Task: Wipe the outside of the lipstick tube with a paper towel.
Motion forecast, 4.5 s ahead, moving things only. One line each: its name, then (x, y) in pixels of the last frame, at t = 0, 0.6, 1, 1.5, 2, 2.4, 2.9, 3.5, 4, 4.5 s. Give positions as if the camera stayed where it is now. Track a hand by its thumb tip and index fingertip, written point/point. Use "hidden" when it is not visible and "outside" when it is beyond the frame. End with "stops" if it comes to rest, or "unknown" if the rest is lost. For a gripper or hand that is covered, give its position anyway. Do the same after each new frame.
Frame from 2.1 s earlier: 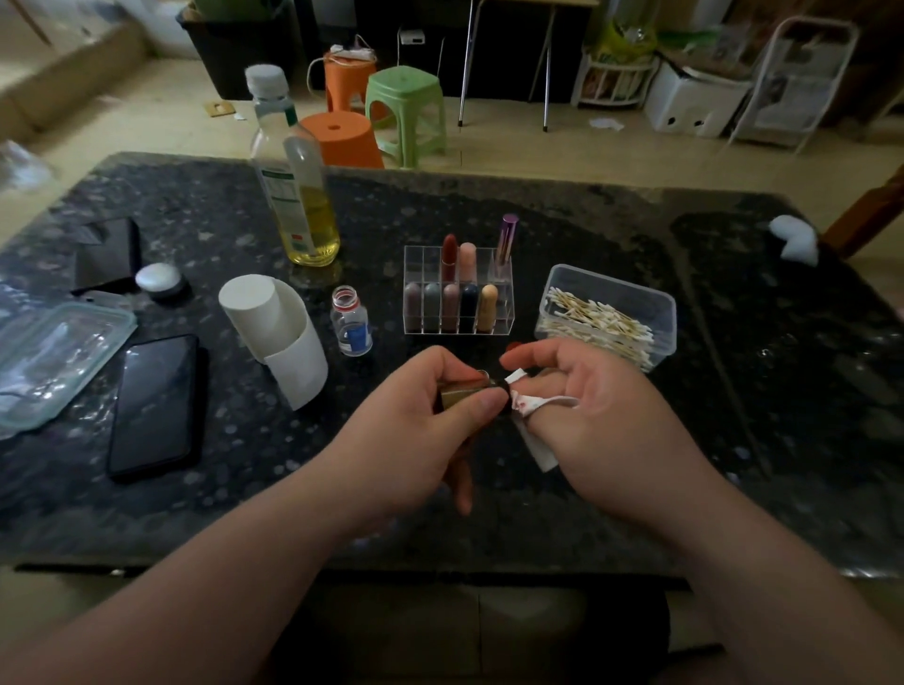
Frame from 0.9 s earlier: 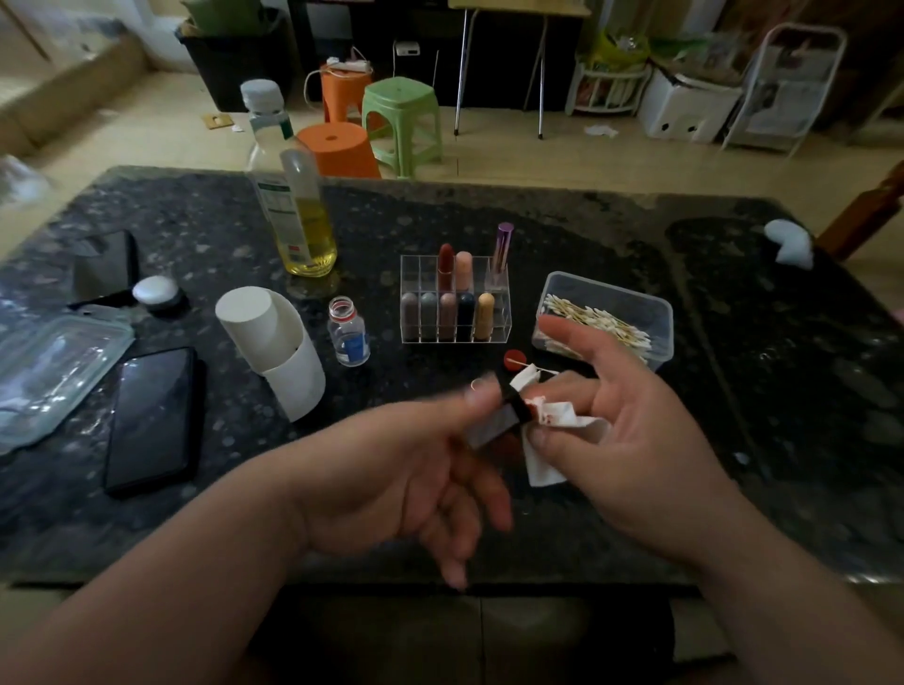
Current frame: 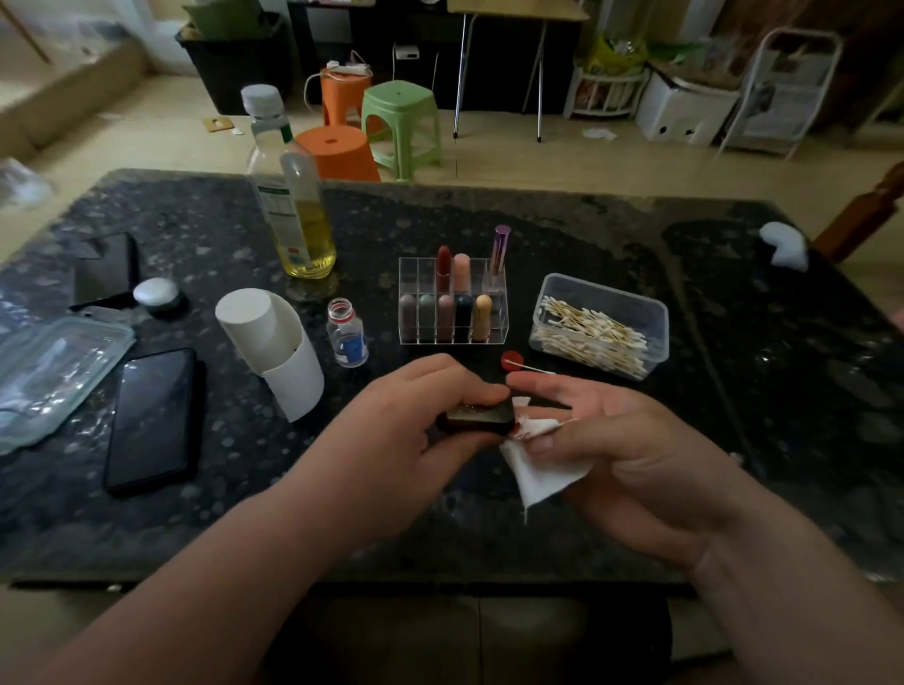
black rectangular lipstick cap: (477, 415) (444, 406) (440, 400) (409, 388) (427, 382) (442, 376) (435, 382) (424, 386) (425, 364) (416, 368)
stained white paper towel: (541, 466) (548, 437) (515, 429) (497, 465) (524, 465) (531, 460) stops
wooden cotton swab: (533, 369) (533, 369) (533, 369) (533, 369) (533, 369) (533, 369) (524, 361) (518, 355) (520, 354) (527, 343)
left hand: (491, 436)/(513, 391) (471, 404)/(463, 415) (431, 368)/(484, 399) (392, 359)/(428, 387) (431, 372)/(441, 392) (438, 363)/(450, 390) (441, 399)/(448, 372) (427, 399)/(434, 374) (418, 360)/(430, 365) (411, 350)/(412, 367)
right hand: (533, 460)/(497, 379) (532, 408)/(515, 372) (529, 406)/(493, 389) (505, 434)/(524, 395) (520, 422)/(562, 395) (556, 388)/(569, 361) (528, 363)/(539, 355) (535, 355)/(526, 366) (537, 356)/(532, 371) (548, 345)/(539, 350)

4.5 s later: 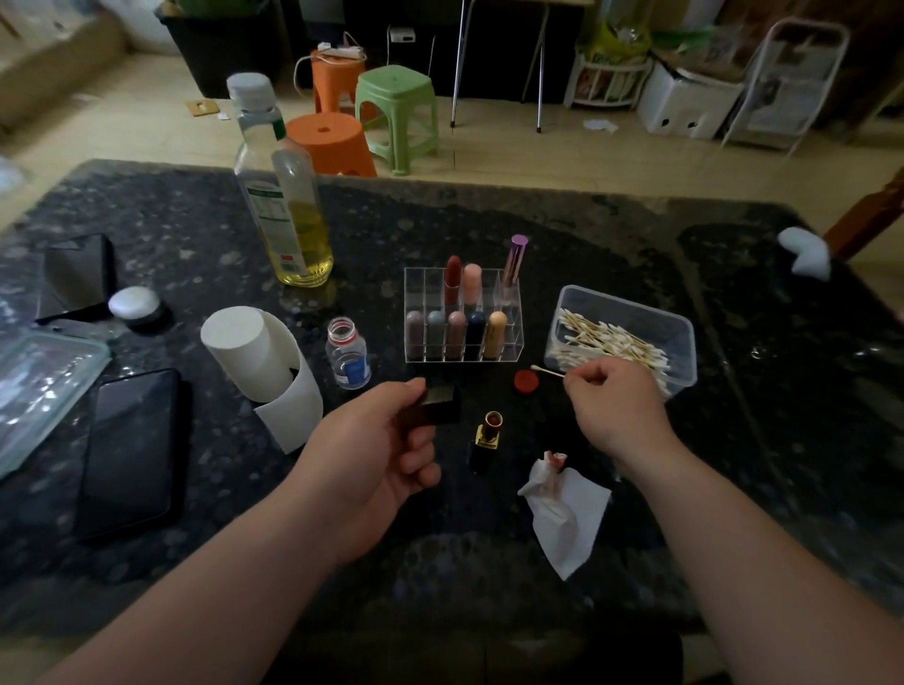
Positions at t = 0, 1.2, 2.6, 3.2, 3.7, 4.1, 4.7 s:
black rectangular lipstick cap: (432, 407) (437, 403) (449, 411) (466, 408) (472, 410) (471, 409) (474, 417)
wooden cotton swab: (551, 371) (500, 422) (505, 441) (528, 416) (532, 442) (541, 436) (537, 435)
left hand: (425, 385)/(428, 406) (426, 358)/(433, 393) (439, 369)/(453, 400) (451, 390)/(473, 401) (456, 399)/(476, 392) (456, 419)/(482, 394) (466, 413)/(483, 395)
right hand: (571, 369)/(561, 376) (521, 431)/(515, 437) (524, 440)/(515, 462) (545, 423)/(537, 438) (546, 440)/(540, 459) (556, 437)/(553, 457) (544, 432)/(539, 451)

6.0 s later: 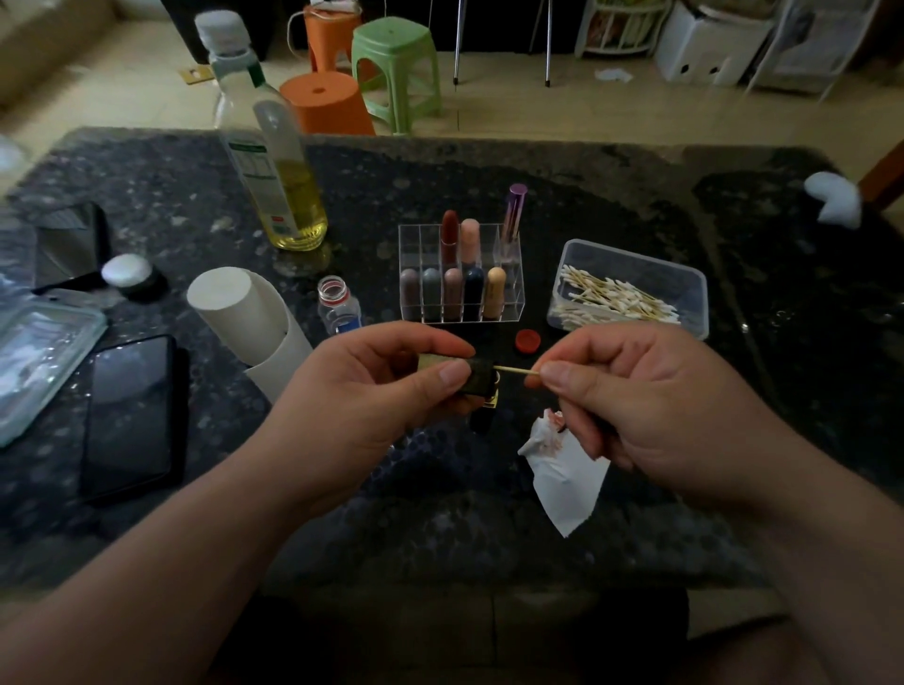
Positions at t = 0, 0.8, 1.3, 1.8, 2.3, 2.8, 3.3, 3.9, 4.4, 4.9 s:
black rectangular lipstick cap: (460, 374) (461, 384) (458, 384) (413, 338) (406, 330) (415, 348) (454, 374) (512, 562) (520, 534) (520, 552)
stained white paper towel: (565, 473) (565, 473) (565, 473) (565, 473) (565, 473) (565, 473) (557, 481) (579, 573) (579, 611) (599, 596)
wooden cotton swab: (516, 370) (518, 379) (512, 404) (572, 320) (540, 349) (542, 351) (551, 370) stops
left hand: (455, 380)/(474, 356) (462, 386)/(481, 364) (454, 388)/(471, 361) (413, 358)/(400, 334) (417, 346)/(420, 318) (436, 368)/(430, 343) (474, 390)/(455, 386) (535, 601)/(523, 544) (521, 578)/(519, 524) (523, 615)/(515, 526)
right hand: (544, 366)/(532, 394) (542, 368)/(528, 403) (533, 393)/(527, 423) (586, 317)/(580, 322) (552, 357)/(544, 359) (549, 359)/(557, 342) (557, 447)/(530, 411) (568, 531)/(555, 523) (589, 565)/(518, 537) (584, 538)/(488, 486)

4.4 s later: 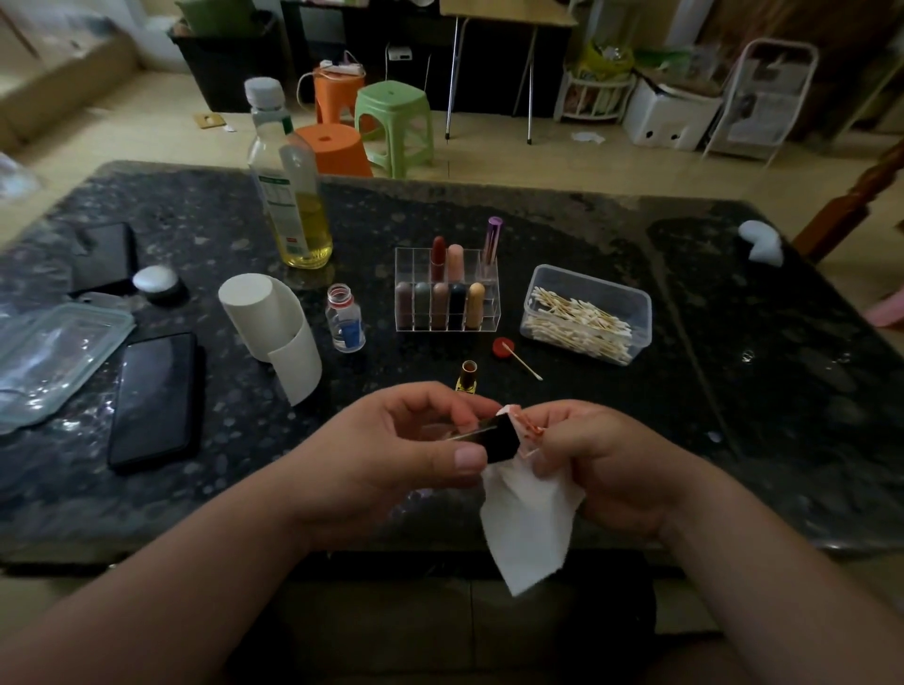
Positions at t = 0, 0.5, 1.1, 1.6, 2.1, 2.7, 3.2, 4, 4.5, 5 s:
black rectangular lipstick cap: (483, 441) (479, 427) (465, 402) (448, 423) (442, 408) (459, 415) (444, 419) (465, 426) (443, 434) (439, 397)
stained white paper towel: (527, 506) (536, 477) (540, 430) (514, 413) (487, 426) (511, 433) (494, 451) (502, 448) (515, 463) (507, 396)
left hand: (483, 468)/(483, 437) (479, 452)/(478, 422) (468, 413)/(468, 416) (456, 393)/(462, 429) (446, 400)/(456, 408) (459, 371)/(478, 454) (455, 401)/(470, 413) (465, 419)/(480, 430) (465, 453)/(481, 409) (429, 419)/(437, 356)
right hand: (537, 479)/(486, 469) (528, 443)/(463, 426) (526, 385)/(525, 379) (496, 423)/(483, 402) (475, 431)/(460, 396) (495, 432)/(497, 397) (471, 428)/(476, 412) (480, 429)/(482, 411) (506, 458)/(472, 413) (502, 387)/(475, 376)

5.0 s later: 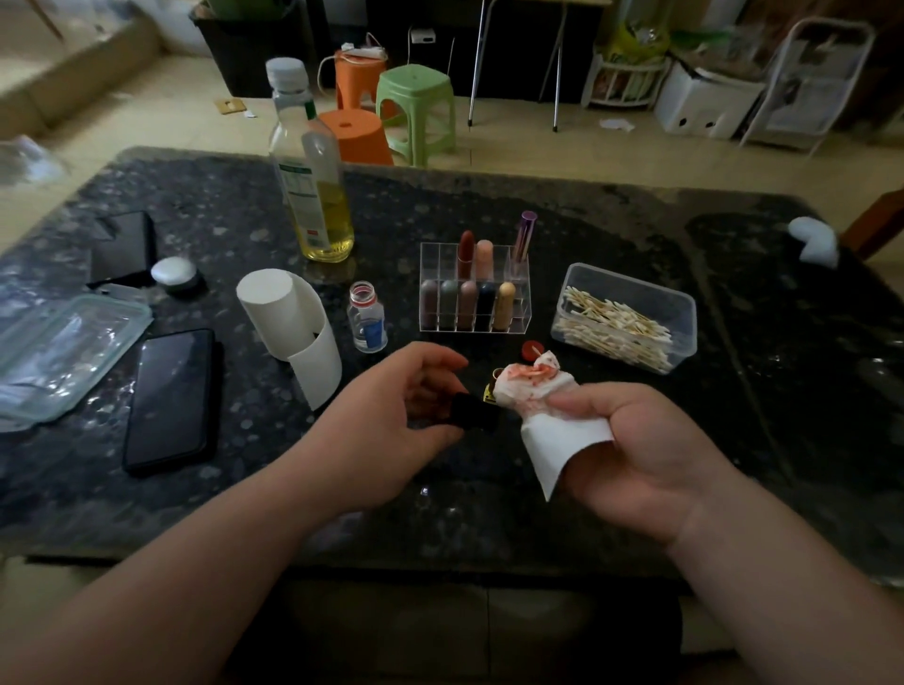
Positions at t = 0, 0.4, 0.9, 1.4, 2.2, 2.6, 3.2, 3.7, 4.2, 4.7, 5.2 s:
black rectangular lipstick cap: (470, 412) (430, 396) (438, 383) (446, 367) stops
stained white paper towel: (551, 418) (585, 382) (571, 375) (577, 373) (608, 375) (544, 391) (551, 402) (533, 409) (558, 408) (539, 405) (542, 387)
black and gold lipstick tube: (492, 391) (492, 391) (492, 391) (492, 391) (532, 368) (499, 341) (496, 349) (506, 364) (520, 363) (539, 350) (547, 340)
left hand: (458, 436)/(469, 367) (437, 410)/(424, 331) (444, 395)/(442, 340) (502, 442)/(469, 377) (551, 404)/(561, 401) (503, 368)/(532, 382) (493, 375)/(535, 401) (506, 396)/(518, 416) (502, 397)/(534, 409) (527, 406)/(536, 379) (526, 399)/(533, 367)
right hand: (542, 405)/(510, 389) (577, 348)/(564, 326) (557, 349)/(559, 346) (565, 350)/(562, 351) (599, 344)/(601, 348) (591, 318)/(529, 355) (510, 359)/(473, 362) (528, 370)/(496, 365) (530, 363)/(512, 337) (545, 364)/(534, 351) (554, 357)/(542, 335)

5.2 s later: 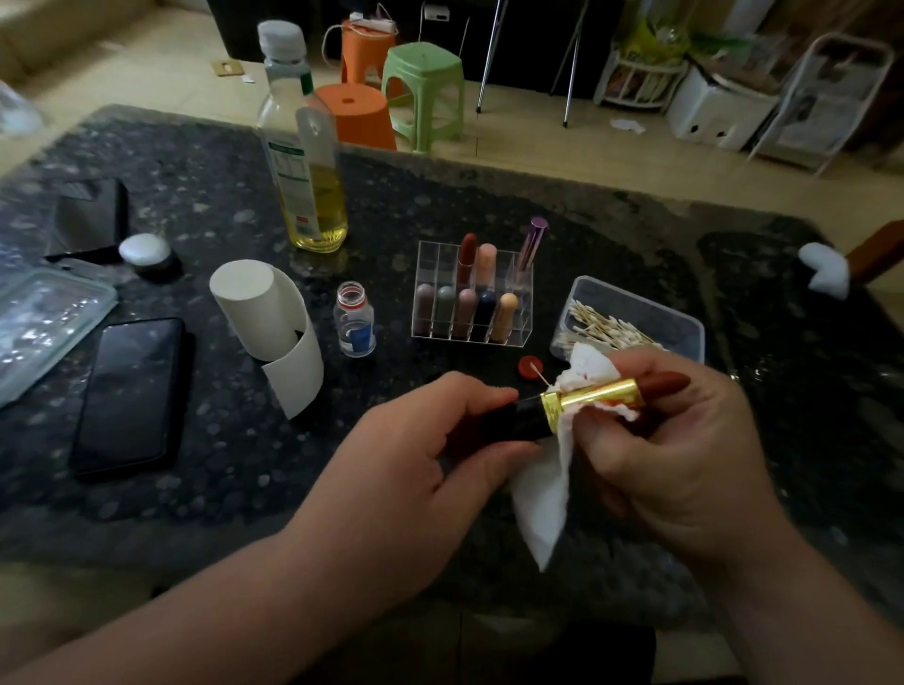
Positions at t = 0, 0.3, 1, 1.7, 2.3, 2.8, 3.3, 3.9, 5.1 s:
stained white paper towel: (554, 452) (596, 487) (564, 483) (587, 487) (584, 477) (572, 455) (576, 440) (600, 454) (595, 420)
black and gold lipstick tube: (568, 405) (577, 423) (565, 423) (560, 423) (555, 413) (552, 408) (555, 407) (571, 412) (578, 425)
left hand: (533, 465)/(544, 423) (521, 405)/(560, 466) (526, 404)/(538, 469) (519, 425)/(547, 508) (522, 392)/(543, 461) (548, 477)/(535, 437) (526, 453)/(549, 445) (532, 437)/(552, 456) (575, 494)/(618, 413)
right hand: (571, 418)/(558, 388) (589, 439)/(572, 407) (570, 447)/(563, 417) (578, 458)/(563, 414) (588, 421)/(547, 376) (590, 404)/(549, 384) (592, 407)/(543, 372) (619, 405)/(568, 398) (608, 431)/(580, 403)

